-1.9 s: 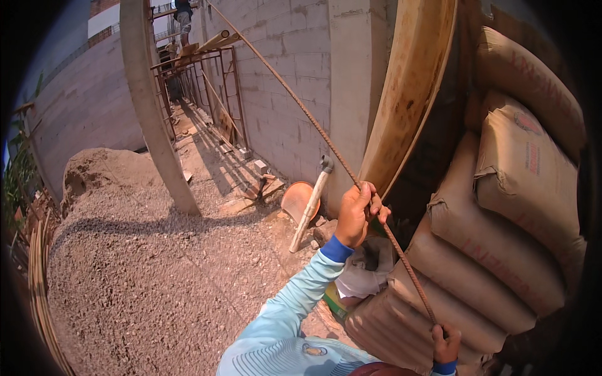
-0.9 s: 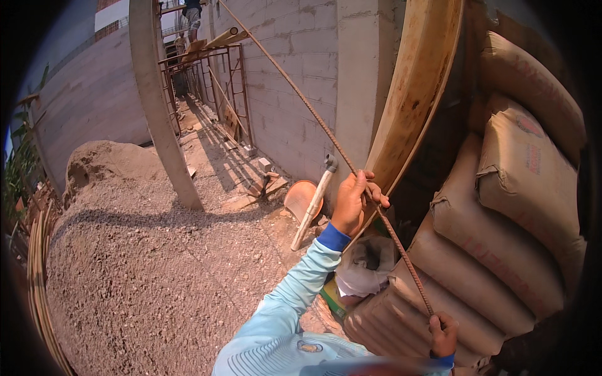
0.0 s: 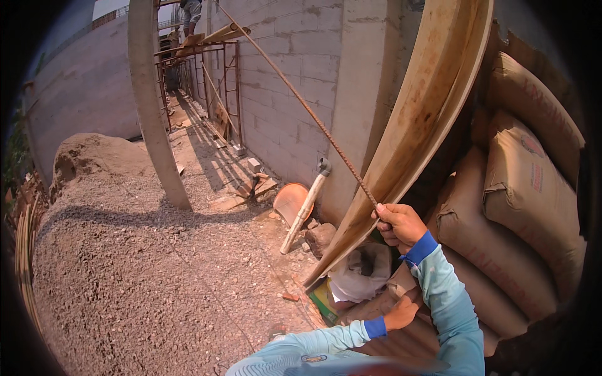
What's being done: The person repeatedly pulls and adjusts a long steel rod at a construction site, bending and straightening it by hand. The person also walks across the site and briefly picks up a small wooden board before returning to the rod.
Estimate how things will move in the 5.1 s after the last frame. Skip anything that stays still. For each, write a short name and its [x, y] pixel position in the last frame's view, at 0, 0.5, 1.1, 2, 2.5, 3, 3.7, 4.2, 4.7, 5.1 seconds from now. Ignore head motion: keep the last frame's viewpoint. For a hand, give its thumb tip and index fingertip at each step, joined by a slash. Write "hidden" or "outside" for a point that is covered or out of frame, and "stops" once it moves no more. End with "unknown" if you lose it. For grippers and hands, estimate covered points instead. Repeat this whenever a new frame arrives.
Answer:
long steel rebar rod: [329, 137] [342, 177] [330, 136] [333, 175] [322, 165] [313, 188] [279, 194] [282, 209] [287, 213] [293, 218]
left hand: [416, 312]/[416, 307] [382, 220]/[389, 235] [388, 257]/[399, 253] [306, 134]/[324, 137] [401, 308]/[399, 312] [388, 287]/[392, 304] [348, 292]/[352, 301] [289, 333]/[293, 339] [280, 375]/[274, 375] [272, 363]/[280, 369]
right hand: [379, 204]/[377, 218] [425, 352]/[429, 338] [384, 222]/[378, 238] [410, 321]/[406, 334] [343, 193]/[340, 207] [412, 349]/[408, 341] [370, 350]/[376, 360] [362, 356]/[368, 366] [361, 348]/[365, 356] [358, 342]/[363, 348]

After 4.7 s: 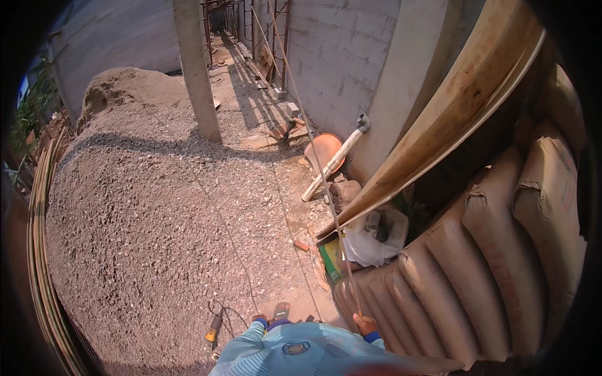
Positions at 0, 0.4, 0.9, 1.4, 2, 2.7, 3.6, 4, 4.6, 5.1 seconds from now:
long steel rebar rod: [317, 159] [322, 164] [321, 159] [323, 158] [355, 145] [384, 154] [380, 128] [386, 149] [406, 176] [414, 178]
left hand: [269, 323]/[263, 321] [265, 308]/[271, 317] [269, 314]/[266, 316] [264, 312]/[267, 314] [315, 295]/[314, 299] [415, 301]/[413, 303] [395, 230]/[410, 237] [414, 290]/[413, 305] [440, 298]/[437, 313] [453, 290]/[449, 310]
right hand: [353, 316]/[355, 324] [353, 308]/[355, 316] [354, 305]/[356, 311] [353, 304]/[357, 311] [384, 300]/[384, 313] [409, 233]/[399, 239] [414, 254]/[407, 271] [401, 184]/[390, 198] [424, 363]/[418, 358] outside

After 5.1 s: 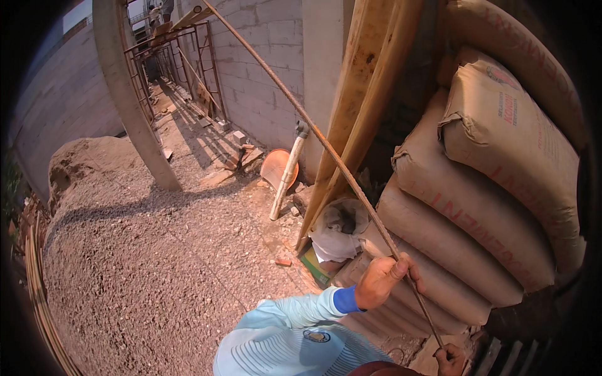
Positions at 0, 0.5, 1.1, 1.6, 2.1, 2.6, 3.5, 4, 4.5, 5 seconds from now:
long steel rebar rod: [340, 164] [354, 149] [361, 166] [367, 162] [367, 139] [358, 148] [337, 143] [310, 131] [368, 255] [381, 258]
left hand: [402, 259]/[415, 280] [407, 231]/[418, 250] [432, 289]/[438, 302] [395, 235]/[417, 228] [433, 336]/[448, 317] [444, 318]/[452, 304] [361, 187]/[387, 175] [377, 272]/[381, 261] [318, 156]/[319, 175] [340, 189]/[366, 188]
right hand: [435, 354]/[435, 351] [441, 332]/[441, 339] [443, 360]/[443, 358] [438, 314]/[437, 322] [432, 273]/[436, 280] [426, 284]/[430, 282] [425, 293]/[427, 306] [322, 154]/[324, 172] [393, 336]/[404, 332] [381, 277]/[386, 287]

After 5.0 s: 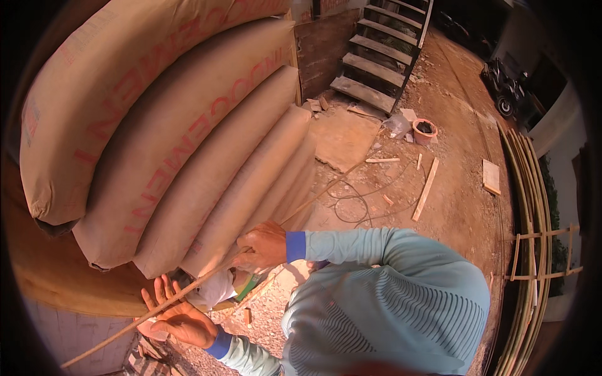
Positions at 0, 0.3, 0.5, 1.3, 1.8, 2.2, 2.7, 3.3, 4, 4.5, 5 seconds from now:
long steel rebar rod: [216, 269] [154, 335] [115, 338] [111, 281] [116, 276] [112, 265] [109, 244] [127, 287] [125, 296] [138, 309] [123, 309]
left hand: [149, 328]/[144, 288] [162, 323]/[176, 313] [146, 327]/[159, 318] [125, 300]/[131, 283] [148, 283]/[153, 269] [154, 273]/[159, 258] [193, 251]/[201, 227] [209, 265]/[212, 246] [226, 276]/[224, 255] [243, 257]/[249, 237] [245, 274]/[245, 249]
right hand: [239, 263]/[252, 251] [211, 314]/[213, 303] [293, 260]/[267, 244] [306, 197]/[303, 192] [303, 196]/[301, 188] [307, 196]/[304, 191] [298, 190]/[300, 186] [302, 207]/[314, 204] [286, 232]/[302, 221] [306, 227]/[320, 222] [250, 259]/[269, 252]

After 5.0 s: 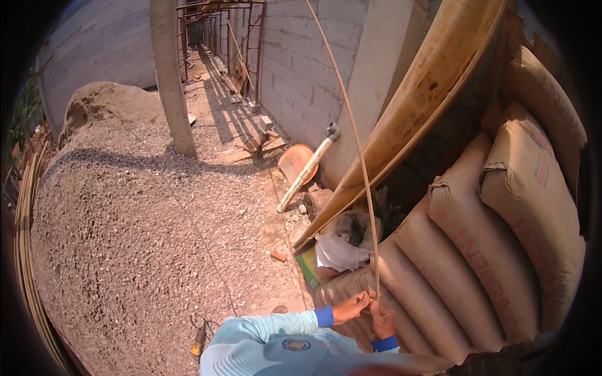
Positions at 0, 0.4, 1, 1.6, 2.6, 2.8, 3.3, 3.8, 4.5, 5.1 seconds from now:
long steel rebar rod: [363, 164] [372, 171] [352, 169] [360, 152] [372, 166] [379, 161] [369, 154] [369, 164] [335, 138] [346, 160]
left hand: [368, 295]/[379, 298] [388, 320]/[388, 317] [367, 220]/[371, 240] [359, 220]/[378, 224] [389, 229]/[389, 250] [394, 218]/[395, 239] [379, 255]/[393, 263] [383, 290]/[383, 301] [340, 148]/[347, 162] [343, 176]/[364, 188]
right hand: [373, 301]/[370, 317] [384, 247]/[378, 268] [375, 344]/[369, 341] [387, 286]/[381, 305] [390, 338]/[385, 331] [389, 327]/[386, 337] [385, 292]/[379, 307] [378, 222]/[372, 241] [351, 272]/[349, 266] [359, 223]/[350, 235]

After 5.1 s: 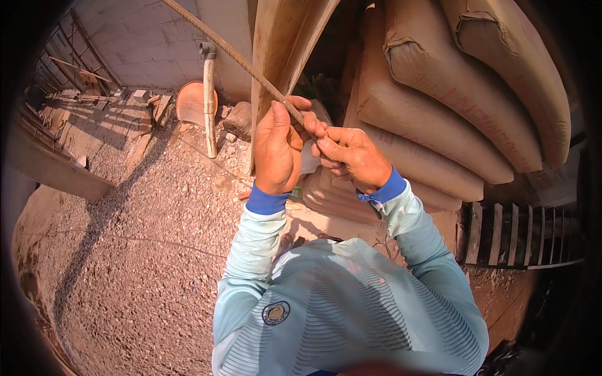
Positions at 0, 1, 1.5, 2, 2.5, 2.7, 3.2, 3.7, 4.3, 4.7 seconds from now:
long steel rebar rod: [263, 82] outside outside hidden hidden hidden hidden hidden hidden hidden
left hand: [262, 96]/[298, 92] [214, 30]/[249, 26] [223, 180]/[234, 177] [231, 241]/[233, 238] [236, 283]/[239, 277] [228, 277]/[232, 271] [245, 282]/[246, 277] [319, 289]/[316, 286] [355, 259]/[348, 257] [355, 266]/[357, 257]
right hand: [321, 138]/[317, 156] [334, 97]/[327, 113] [254, 19]/[260, 30] outside unknown

